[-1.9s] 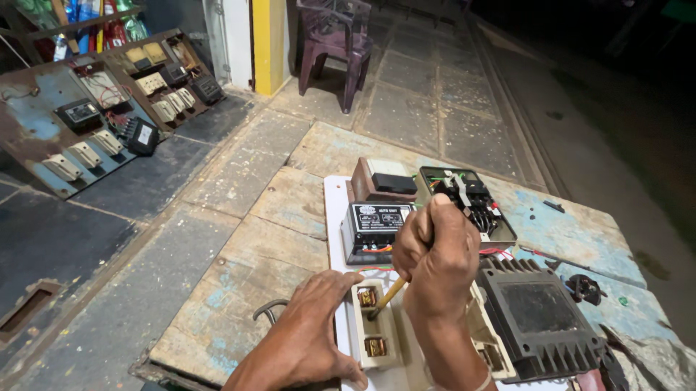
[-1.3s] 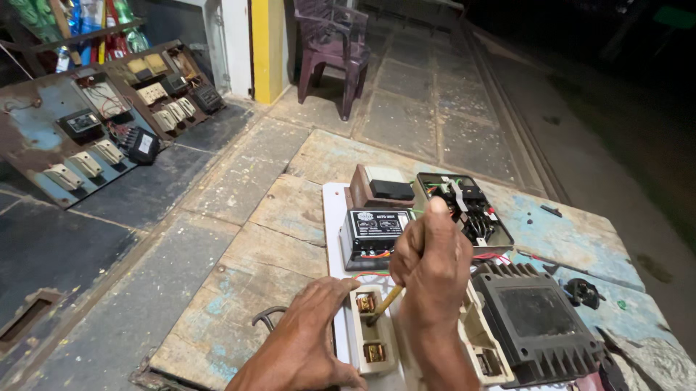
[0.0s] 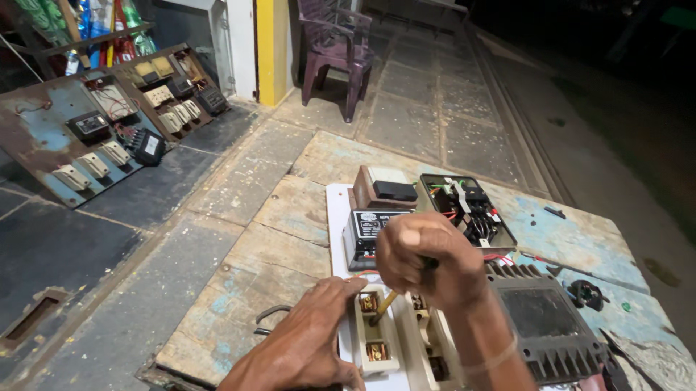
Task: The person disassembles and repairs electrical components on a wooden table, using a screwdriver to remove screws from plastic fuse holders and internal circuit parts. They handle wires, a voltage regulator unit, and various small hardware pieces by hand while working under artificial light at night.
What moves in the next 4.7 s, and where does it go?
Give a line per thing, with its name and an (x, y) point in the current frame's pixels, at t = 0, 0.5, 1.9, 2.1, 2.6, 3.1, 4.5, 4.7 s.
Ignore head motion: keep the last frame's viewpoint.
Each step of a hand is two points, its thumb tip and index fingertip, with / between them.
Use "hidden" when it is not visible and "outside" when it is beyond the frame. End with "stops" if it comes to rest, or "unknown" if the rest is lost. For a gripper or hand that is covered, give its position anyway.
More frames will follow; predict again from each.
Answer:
green-handled screwdriver with yellow shaft: (394, 293) (400, 295) (483, 342) (449, 359) (457, 355) (476, 353) outside outside
small silver screw: hidden hidden (369, 355) (376, 356) (383, 357) (387, 363) hidden hidden
left hand: (359, 388)/(362, 278) (352, 390)/(358, 289) (363, 360)/(368, 351) (369, 360)/(374, 351) (376, 361)/(380, 353) (379, 367)/(382, 355) outside outside
right hand: (407, 230)/(428, 261) (436, 218)/(425, 261) (434, 329)/(434, 328) (405, 357)/(402, 343) (410, 346)/(413, 331) (435, 342)/(438, 334) outside (679, 349)/(647, 380)

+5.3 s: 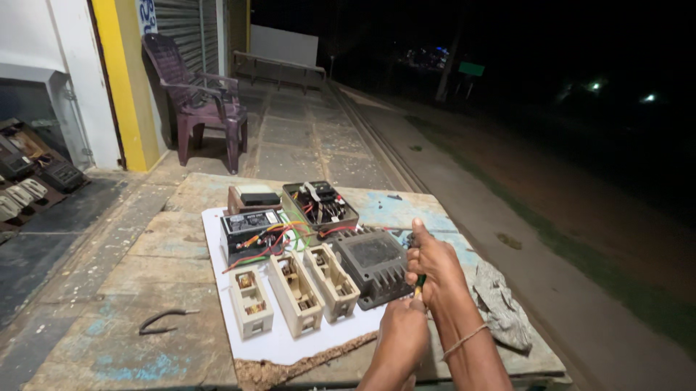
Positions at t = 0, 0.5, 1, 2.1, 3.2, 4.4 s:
green-handled screwdriver with yellow shaft: (420, 278) (428, 281) (473, 307) hidden (431, 316) (430, 300)
left hand: (416, 297)/(424, 316) (426, 299)/(430, 326) (414, 352)/(419, 339) (443, 310)/(450, 323) (330, 242)/(357, 261) (371, 274)/(398, 284)
right hand: (416, 219)/(416, 245) (426, 223)/(426, 245) (471, 258)/(463, 262) (444, 244)/(448, 269) (466, 298)/(451, 302) (491, 289)/(479, 296)

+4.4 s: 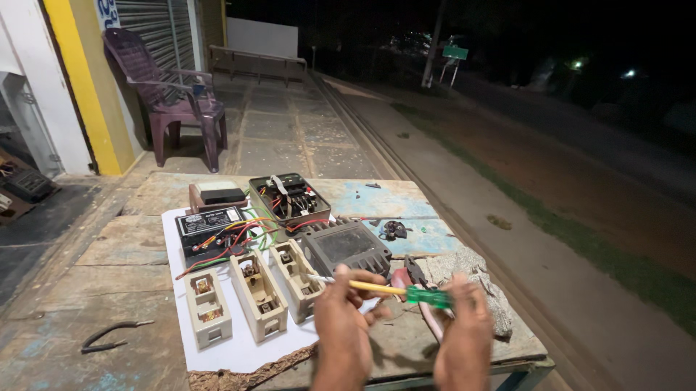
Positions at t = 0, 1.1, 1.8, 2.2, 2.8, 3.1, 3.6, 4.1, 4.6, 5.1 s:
green-handled screwdriver with yellow shaft: (400, 292) (438, 308) (471, 288) (434, 283) (414, 282) (400, 274) (379, 239) (234, 223) (206, 218) (199, 214)
small silver screw: hidden hidden hidden (350, 317) (339, 319) (330, 316) (304, 280) (206, 282) (207, 293) (207, 299)
left hand: (338, 268)/(367, 277) (387, 336)/(387, 324) (373, 322)/(371, 320) (343, 324)/(349, 314) (334, 324)/(339, 319) (323, 321)/(330, 321) (293, 287)/(305, 284) (198, 293)/(203, 281) (204, 304)/(206, 291) (205, 307)/(203, 295)
right hand: (463, 277)/(451, 285) (476, 254)/(443, 289) (582, 248)/(514, 272) (538, 230)/(475, 266) (516, 241)/(448, 253) (462, 231)/(452, 217) (413, 209)/(432, 182) (247, 186)/(257, 151) (205, 184)/(204, 153) (194, 184)/(192, 157)

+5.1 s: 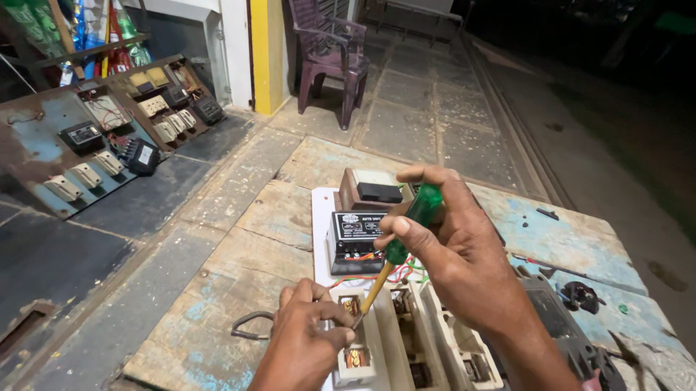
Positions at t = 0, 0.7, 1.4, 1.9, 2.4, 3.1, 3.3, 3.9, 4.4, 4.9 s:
green-handled screwdriver with yellow shaft: (393, 261) (397, 250) (395, 268) (392, 276) (398, 281) (391, 290) (395, 300) (380, 329) (383, 305) (381, 302)
left hand: (350, 339)/(349, 321) (343, 345)/(348, 326) (342, 354)/(345, 337) (325, 350)/(349, 332) (328, 349)/(349, 334) (328, 356)/(344, 340) (330, 355)/(350, 336) (337, 350)/(346, 340) (336, 353)/(351, 331) (334, 353)/(354, 330)
right hand: (398, 222)/(398, 179) (408, 219)/(410, 181) (406, 244)/(406, 213) (407, 250)/(410, 217) (408, 263)/(419, 230) (400, 286)/(408, 241) (398, 293)/(415, 246) (392, 335)/(399, 323) (386, 316)/(391, 272) (373, 309)/(381, 259)

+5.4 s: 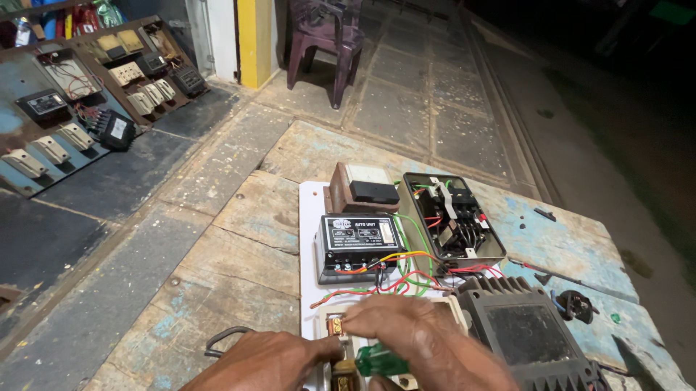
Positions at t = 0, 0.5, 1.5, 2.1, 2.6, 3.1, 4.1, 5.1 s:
green-handled screwdriver with yellow shaft: (370, 361) (354, 363) (371, 351) (374, 351) (374, 359) (373, 357) (382, 357) (372, 362)
left hand: (319, 382)/(343, 347) (318, 388)/(343, 342) (311, 389)/(335, 345) outside/(338, 340) (331, 366)/(341, 351) (325, 364)/(354, 351) (321, 385)/(358, 354) (317, 383)/(353, 360)
right hand: (368, 365)/(357, 321) (348, 373)/(342, 316) (376, 362)/(361, 303) (367, 363)/(366, 310) (381, 369)/(369, 301) (382, 380)/(363, 300) (368, 358)/(374, 300) (380, 381)/(364, 307)

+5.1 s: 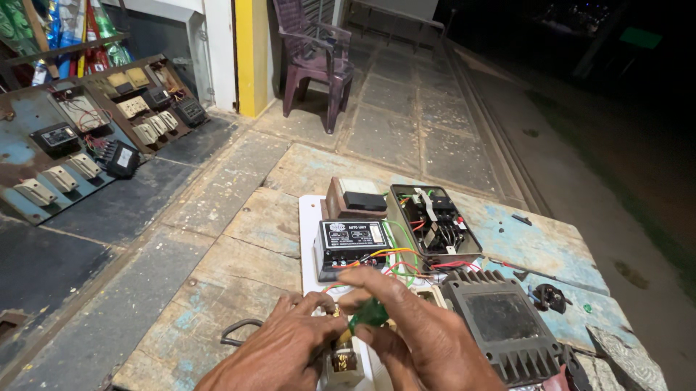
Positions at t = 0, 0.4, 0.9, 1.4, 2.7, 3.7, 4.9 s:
green-handled screwdriver with yellow shaft: (360, 320) (362, 320) (366, 312) (378, 307) (354, 308) (375, 276) (370, 282)
pliers with pink handles: (577, 378) (577, 378) (577, 378) (577, 378) (577, 378) hidden (535, 340)
left hand: (319, 364)/(349, 343) (314, 361)/(348, 336) (310, 362)/(345, 331) (298, 349)/(333, 316) (328, 349)/(344, 335) (399, 287)/(399, 272) (405, 276)/(390, 302)
right hand: (367, 337)/(352, 277) (362, 335)/(358, 276) (373, 319)/(366, 264) (386, 301)/(394, 250) (365, 314)/(347, 261) (513, 324)/(528, 303) (499, 333)/(505, 275)

